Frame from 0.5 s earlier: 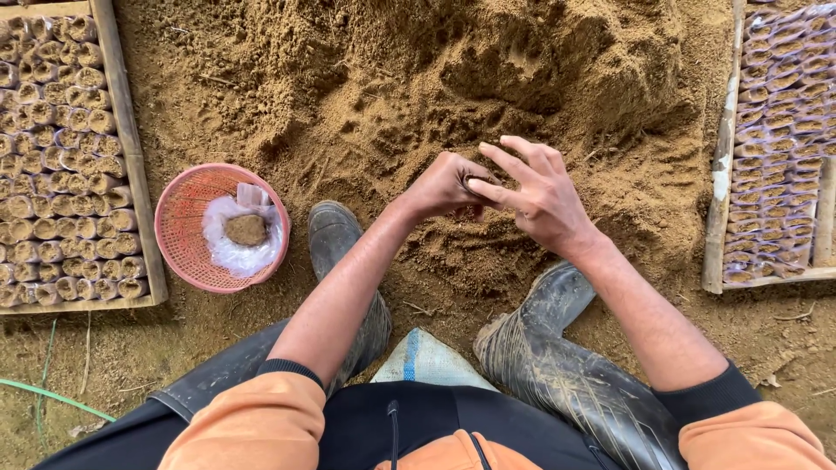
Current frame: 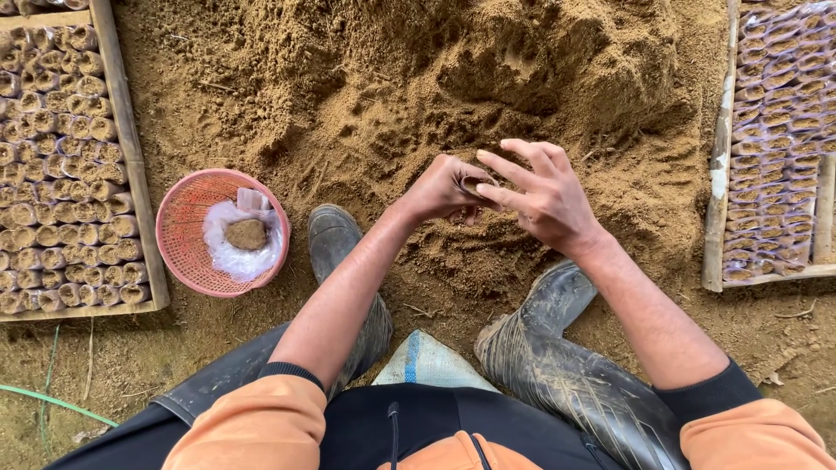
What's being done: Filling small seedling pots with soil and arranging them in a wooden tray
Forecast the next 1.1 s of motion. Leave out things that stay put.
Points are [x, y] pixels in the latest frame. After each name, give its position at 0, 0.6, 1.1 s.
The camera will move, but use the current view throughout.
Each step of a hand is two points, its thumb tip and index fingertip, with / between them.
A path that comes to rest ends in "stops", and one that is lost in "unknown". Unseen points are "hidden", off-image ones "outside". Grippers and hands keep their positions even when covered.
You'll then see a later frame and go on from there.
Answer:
right hand: [532, 177]/[465, 186] [525, 180]/[462, 182] [494, 183]/[472, 178]

